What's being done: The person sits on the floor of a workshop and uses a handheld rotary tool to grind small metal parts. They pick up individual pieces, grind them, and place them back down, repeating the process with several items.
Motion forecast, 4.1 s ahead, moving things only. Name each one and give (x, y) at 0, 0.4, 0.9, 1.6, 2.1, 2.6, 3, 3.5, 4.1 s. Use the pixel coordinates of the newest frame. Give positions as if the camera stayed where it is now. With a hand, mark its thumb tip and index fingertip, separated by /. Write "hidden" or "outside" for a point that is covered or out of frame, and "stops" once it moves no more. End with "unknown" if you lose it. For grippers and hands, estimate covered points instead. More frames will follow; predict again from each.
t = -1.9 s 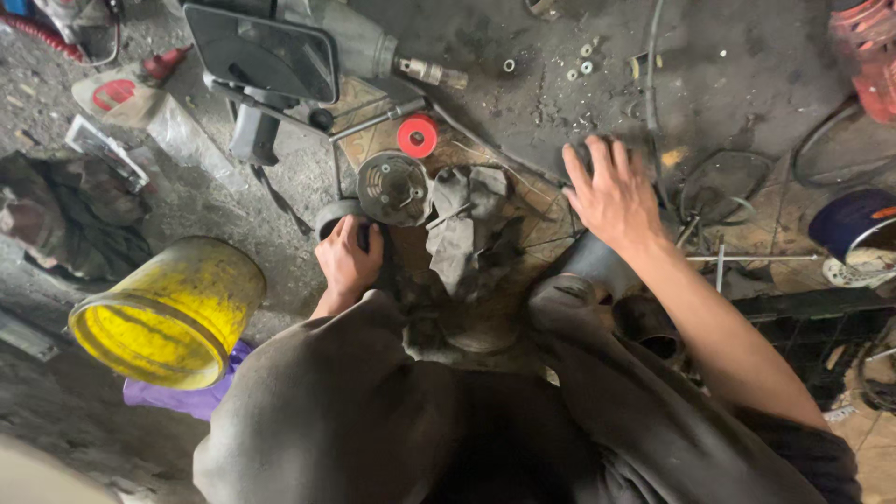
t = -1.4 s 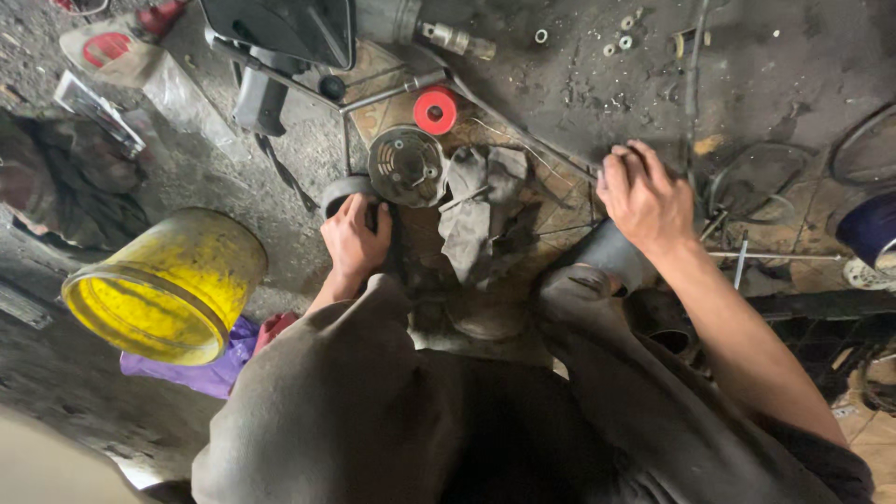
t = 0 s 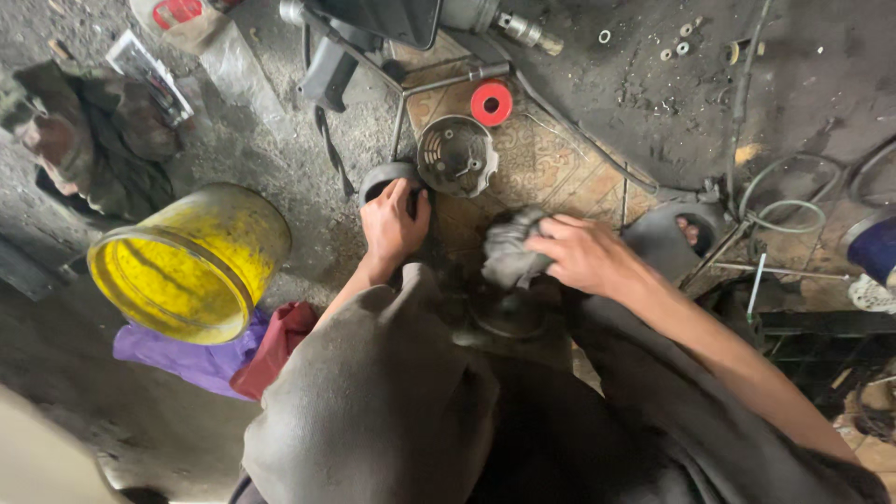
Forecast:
grey cloth rag: (515, 249) (629, 249) (695, 229) (563, 219) (564, 214) (566, 196) stops
grey electric impact wrench: (441, 11) (441, 11) (441, 11) (441, 11) (441, 11) (441, 11) (441, 11) (441, 11) outside
left hand: (425, 192)/(414, 192) (425, 193)/(416, 191) (425, 193)/(416, 193) (421, 183)/(408, 187) (421, 181)/(406, 184) (419, 181)/(404, 185) (419, 180)/(403, 183) (455, 110)/(447, 75) (539, 51)/(531, 12)
right hand: (551, 266)/(534, 249) (679, 289)/(694, 279) (776, 286)/(784, 286) (586, 272)/(596, 244) (606, 225)/(624, 222) (635, 263)/(658, 258) (615, 249)/(634, 244) (604, 220)/(635, 222) (609, 201)/(634, 207)

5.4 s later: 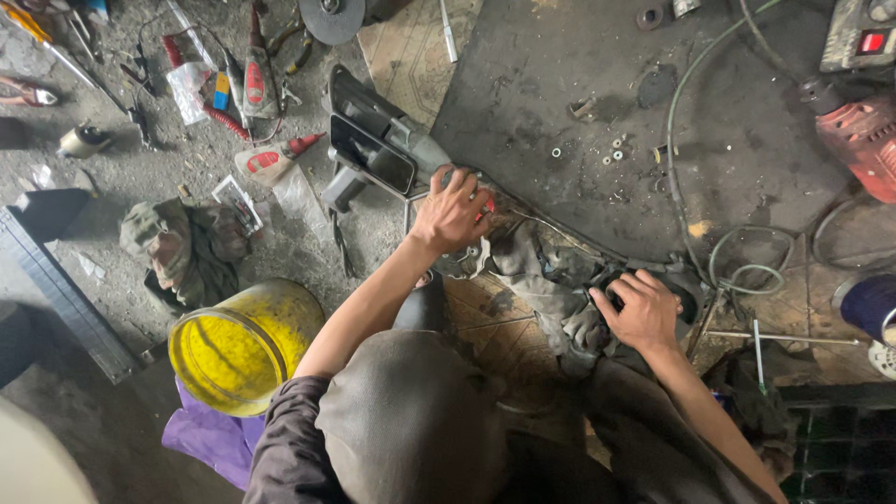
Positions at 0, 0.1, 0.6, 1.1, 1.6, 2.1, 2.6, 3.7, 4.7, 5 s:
grey electric impact wrench: (403, 137) (405, 139) (409, 141) (401, 139) (408, 135) (385, 147) stops
black smartphone: (372, 154) (373, 154) (376, 155) (374, 157) (376, 156) (353, 169) stops
small brass bushing: (665, 153) (665, 153) (665, 153) (665, 153) (665, 153) (621, 149) (612, 142) (643, 182) (634, 167) (662, 175)
left hand: (489, 219)/(485, 197) (489, 222)/(483, 200) (488, 223)/(482, 200) (497, 208)/(491, 176) (503, 201)/(494, 173) (271, 320)/(267, 282) (249, 388)/(261, 353) (344, 417)/(324, 353) (339, 411)/(327, 350) (300, 378)/(305, 330)
right hand: (592, 291)/(614, 294) (593, 291)/(614, 295) (595, 289)/(617, 294) (595, 292)/(616, 295) (598, 296)/(621, 302) (612, 162)/(634, 136) (602, 137)/(617, 128) (649, 198)/(667, 170) (610, 161)/(621, 162) (643, 166)/(660, 164)

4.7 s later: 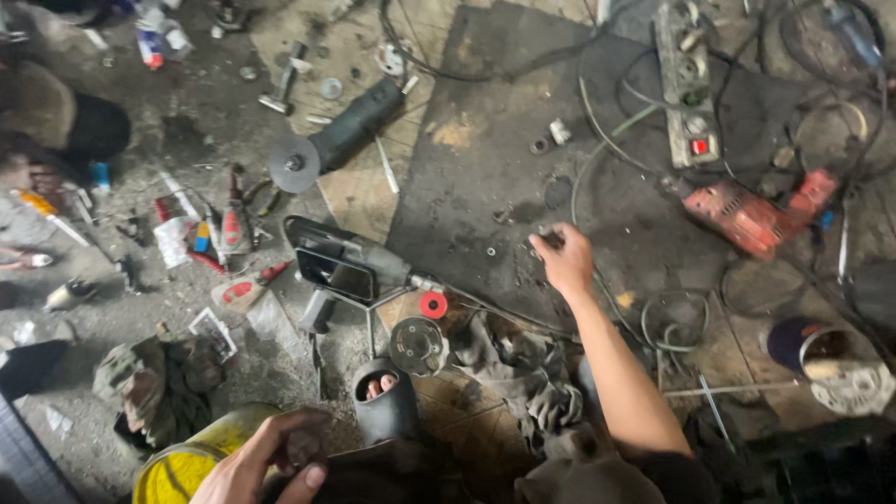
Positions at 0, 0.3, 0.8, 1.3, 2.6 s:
small brass bushing: (550, 239) (570, 242) (567, 227) stops
grey power cord: (605, 291) (605, 291) (630, 242) (645, 247) (638, 280)
left hand: (315, 470)/(305, 417) (283, 456)/(289, 411) (259, 458)/(273, 423) (243, 465)/(258, 436) (230, 494)/(255, 486)
right hand: (530, 237)/(539, 237) (554, 237)/(567, 234) (616, 247)/(635, 244) (632, 253)/(651, 251) (610, 306)/(620, 292)

